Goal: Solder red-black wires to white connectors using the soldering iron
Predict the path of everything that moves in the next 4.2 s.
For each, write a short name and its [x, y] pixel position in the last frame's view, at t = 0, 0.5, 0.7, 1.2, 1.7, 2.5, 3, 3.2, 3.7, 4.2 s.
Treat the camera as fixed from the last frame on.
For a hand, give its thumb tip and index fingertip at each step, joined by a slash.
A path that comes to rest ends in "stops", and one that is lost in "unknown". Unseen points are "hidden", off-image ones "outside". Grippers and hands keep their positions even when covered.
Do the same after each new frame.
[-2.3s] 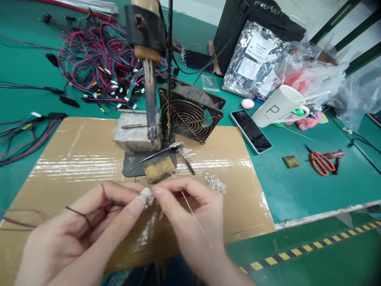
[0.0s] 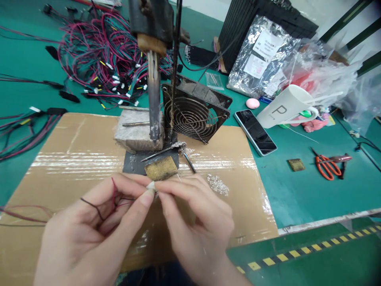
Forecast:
red-black wire harness: [113, 202] [112, 190] [108, 179] [117, 160] [117, 153] [113, 152] [114, 150] [113, 151] [116, 154] [114, 156]
small white connector: [151, 188] [151, 182] [146, 174] [151, 158] [150, 150] [150, 148] stops
thin silver solder wire: [194, 192] [192, 178] [184, 179] [187, 186] [184, 179] stops
left hand: [156, 195]/[147, 192] [153, 184]/[146, 183] [151, 171]/[143, 170] [150, 158]/[142, 161] [148, 149]/[142, 152] [151, 146]/[145, 154] [154, 138]/[146, 136] [152, 145]/[143, 144] [155, 144]/[145, 144] [147, 148]/[142, 153]
right hand: [165, 188]/[151, 189] [193, 187]/[188, 156] [191, 183]/[187, 188] [171, 166]/[173, 175] [165, 164]/[168, 171] [166, 162]/[170, 168] [166, 162]/[168, 167] [166, 162]/[168, 168] [167, 162]/[170, 169] [165, 161]/[167, 167]

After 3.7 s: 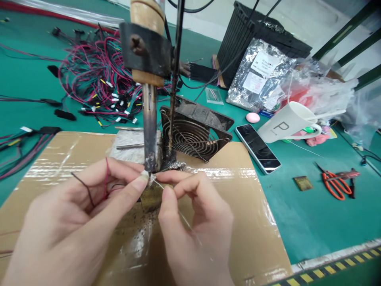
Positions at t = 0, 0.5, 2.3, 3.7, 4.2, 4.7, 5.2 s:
red-black wire harness: [106, 188] [104, 191] outside outside [110, 283] [127, 264] [122, 268]
small white connector: [146, 177] [145, 176] hidden outside hidden hidden hidden
thin silver solder wire: [183, 218] [181, 218] [188, 263] outside hidden hidden hidden
left hand: [152, 173]/[141, 171] [143, 178]/[137, 183] unknown
right hand: [165, 193]/[168, 206] [163, 193]/[164, 204] [126, 258]/[125, 258] [144, 264]/outside [241, 200]/[236, 202] [223, 199]/[219, 203] [226, 193]/[226, 196]

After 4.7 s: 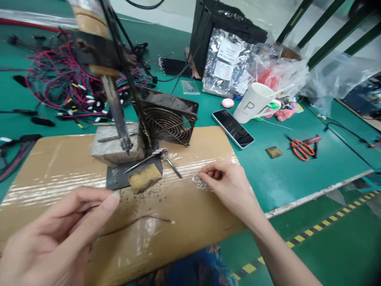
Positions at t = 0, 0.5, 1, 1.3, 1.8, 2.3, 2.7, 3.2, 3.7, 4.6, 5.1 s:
red-black wire harness: [119, 229] [114, 230] [121, 227] [108, 209] [112, 207] [113, 205] [114, 204] [112, 198] [107, 184] [103, 170] [105, 170]
small white connector: hidden hidden [134, 204] [140, 196] [143, 196] [141, 194] [142, 194] [141, 189] [133, 177] [130, 164] [130, 163]
thin silver solder wire: hidden hidden [182, 189] [185, 201] [187, 203] [184, 210] [183, 209] [173, 176] [155, 176] [157, 187] [156, 186]
left hand: [115, 210]/[115, 201] [115, 200]/[111, 204] [128, 204]/[123, 193] [131, 202]/[129, 191] [140, 199]/[138, 206] [141, 197]/[136, 189] [142, 195]/[137, 203] [140, 191]/[133, 197] [130, 178]/[124, 183] [132, 163]/[126, 169] [123, 166]/[120, 168]
right hand: [203, 175]/[200, 178] [199, 166]/[201, 169] [152, 181]/[156, 184] [144, 191]/[148, 197] [146, 188]/[150, 196] [143, 191]/[145, 199] [145, 190]/[147, 198] [177, 180]/[164, 167] [164, 177]/[165, 188] [142, 176]/[142, 181] [138, 175]/[140, 180]

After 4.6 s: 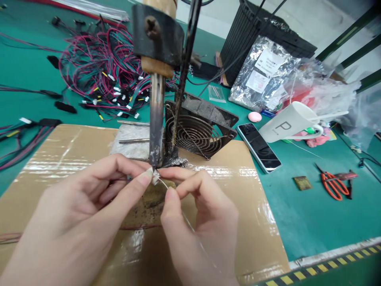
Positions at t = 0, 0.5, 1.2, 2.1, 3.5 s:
thin silver solder wire: [186, 218] [186, 217] [186, 217] [186, 220] [179, 215]
left hand: [157, 176]/[148, 181] [145, 176]/[142, 179] [145, 177]/[139, 179] [148, 177]/[141, 174] [142, 176]/[144, 181]

